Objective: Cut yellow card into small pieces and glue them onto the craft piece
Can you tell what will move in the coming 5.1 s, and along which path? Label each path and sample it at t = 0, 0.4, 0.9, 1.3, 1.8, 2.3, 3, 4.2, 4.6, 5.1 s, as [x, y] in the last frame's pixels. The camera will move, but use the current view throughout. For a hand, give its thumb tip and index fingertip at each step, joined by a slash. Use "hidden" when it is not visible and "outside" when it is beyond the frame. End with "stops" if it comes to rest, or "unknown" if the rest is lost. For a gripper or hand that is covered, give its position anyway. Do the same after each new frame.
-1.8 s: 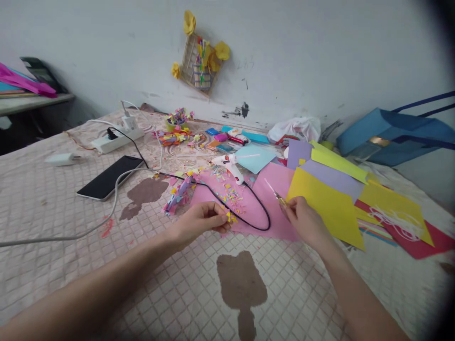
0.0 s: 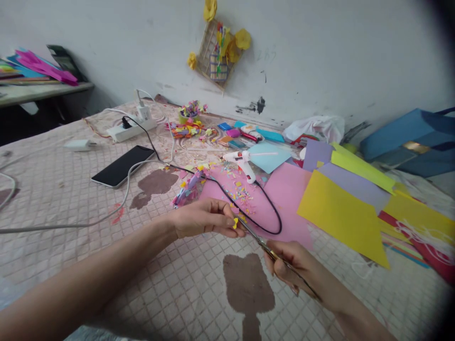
gold-handled scissors: [272, 254] [272, 254] [272, 255] [272, 255] [274, 246] [273, 236] [290, 219] [286, 206] stops
small yellow card piece: [235, 224] [235, 224] [235, 225] [235, 224] [229, 207] hidden hidden hidden hidden hidden
decorated purple paper craft piece: [188, 189] [188, 189] [188, 189] [188, 189] [188, 189] [188, 189] [188, 189] [188, 189] [188, 189] [180, 178]
left hand: [237, 226]/[232, 224] [235, 227]/[231, 224] [236, 227]/[232, 225] [236, 227]/[232, 224] [228, 209]/[223, 208] [209, 204]/[207, 210] [204, 192]/[209, 196] [178, 171]/[178, 174] [178, 171]/[177, 176] [169, 203]/[168, 191]
right hand: [275, 262]/[280, 275] [276, 264]/[281, 275] [275, 264]/[281, 275] [276, 263]/[282, 277] [277, 252]/[281, 268] [276, 241]/[278, 258] [283, 221]/[290, 232] [235, 199]/[228, 198] [219, 196]/[214, 199] [182, 193]/[176, 198]

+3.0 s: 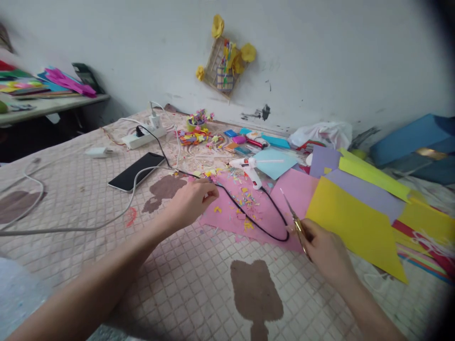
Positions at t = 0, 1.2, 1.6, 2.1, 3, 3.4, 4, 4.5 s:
gold-handled scissors: [298, 225] [288, 207] stops
decorated purple paper craft piece: [198, 194] [198, 194] [198, 194] [188, 182] [190, 186] [194, 186] [198, 190] [190, 186]
left hand: [212, 197]/[216, 201] [187, 177]/[187, 180] [188, 177]/[186, 182] [179, 208]/[178, 196] [183, 205]/[181, 201] [179, 193]/[183, 185] [204, 185]/[202, 177] [193, 175]/[196, 175]
right hand: [291, 228]/[298, 239] [242, 204]/[236, 204] [227, 201]/[221, 204] [191, 198]/[186, 202] [197, 185]/[196, 187] [228, 180]/[228, 182] [232, 188]/[231, 190] [229, 190]/[228, 194]

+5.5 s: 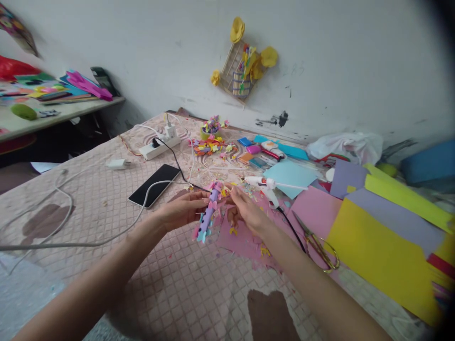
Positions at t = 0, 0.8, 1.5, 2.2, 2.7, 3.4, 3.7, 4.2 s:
decorated purple paper craft piece: [209, 213] [182, 223] [179, 221] [172, 226] [173, 233] [184, 239] [192, 228] [197, 226]
left hand: [210, 202]/[212, 198] [183, 215]/[188, 208] [179, 211]/[185, 205] [171, 217]/[178, 210] [173, 221]/[182, 212] [183, 227]/[190, 218] [191, 217]/[197, 212] [197, 216]/[202, 212]
right hand: [232, 189]/[224, 184] [213, 161]/[213, 158] [200, 190]/[202, 199] [205, 224]/[202, 225] [226, 194]/[222, 194] [222, 148]/[221, 146] [219, 169]/[220, 175] [210, 209]/[210, 212]

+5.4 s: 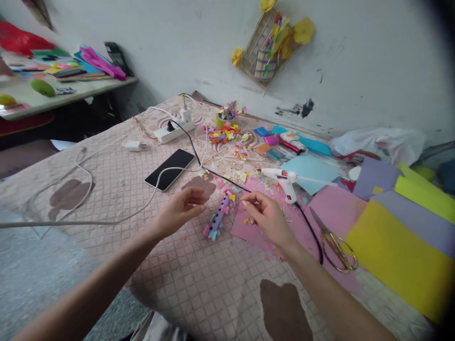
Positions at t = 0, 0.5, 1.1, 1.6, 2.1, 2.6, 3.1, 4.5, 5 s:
decorated purple paper craft piece: [220, 214] [220, 214] [220, 214] [227, 209] [228, 210] [214, 204] [215, 208] [214, 209] [214, 212]
left hand: [206, 207]/[206, 195] [222, 208]/[223, 192] [235, 204]/[237, 187] [225, 221]/[232, 196] [223, 220]/[229, 196] [216, 210]/[215, 191] [216, 208]/[217, 198] [216, 209]/[217, 199] [213, 211]/[214, 202]
right hand: [245, 203]/[242, 202] [262, 208]/[260, 215] [270, 197]/[260, 192] [242, 206]/[233, 204] [241, 200]/[237, 203] [348, 204]/[347, 208] [309, 209]/[299, 222] [307, 198]/[313, 202] unknown

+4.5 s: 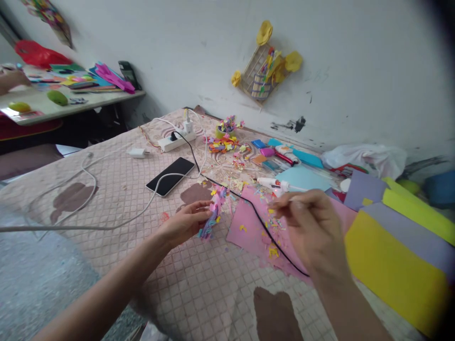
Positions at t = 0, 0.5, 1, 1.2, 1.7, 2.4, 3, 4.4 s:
decorated purple paper craft piece: [212, 213] [211, 216] [214, 220] [213, 219] [215, 218] [217, 219] [232, 228] [232, 228]
left hand: [214, 214]/[215, 205] [210, 215]/[212, 207] [214, 219]/[217, 210] [212, 219]/[214, 210] [213, 217]/[216, 209] [218, 220]/[217, 204] [214, 216]/[215, 206] [279, 255]/[274, 260]

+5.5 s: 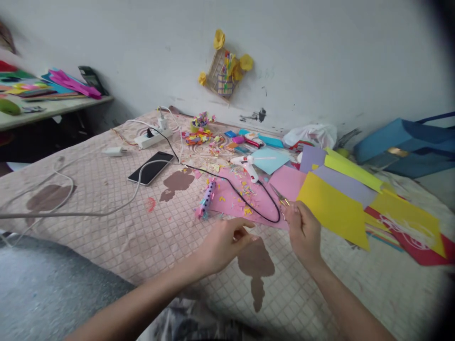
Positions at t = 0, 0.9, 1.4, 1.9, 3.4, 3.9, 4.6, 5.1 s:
decorated purple paper craft piece: [207, 199] [207, 199] [207, 199] [201, 204] [195, 195] [197, 198] [197, 196] hidden
left hand: [257, 236]/[257, 234] [249, 225]/[248, 222] [207, 205]/[210, 205] [190, 193]/[192, 194] [198, 196]/[194, 187] [190, 193]/[190, 187] [199, 190]/[202, 185] [224, 193]/[224, 196]
right hand: [289, 210]/[286, 221] [249, 218]/[247, 198] [239, 192]/[238, 197] [206, 193]/[204, 194] [225, 183]/[224, 183] [226, 198]/[220, 198] [224, 195]/[222, 197] [229, 193]/[227, 194]

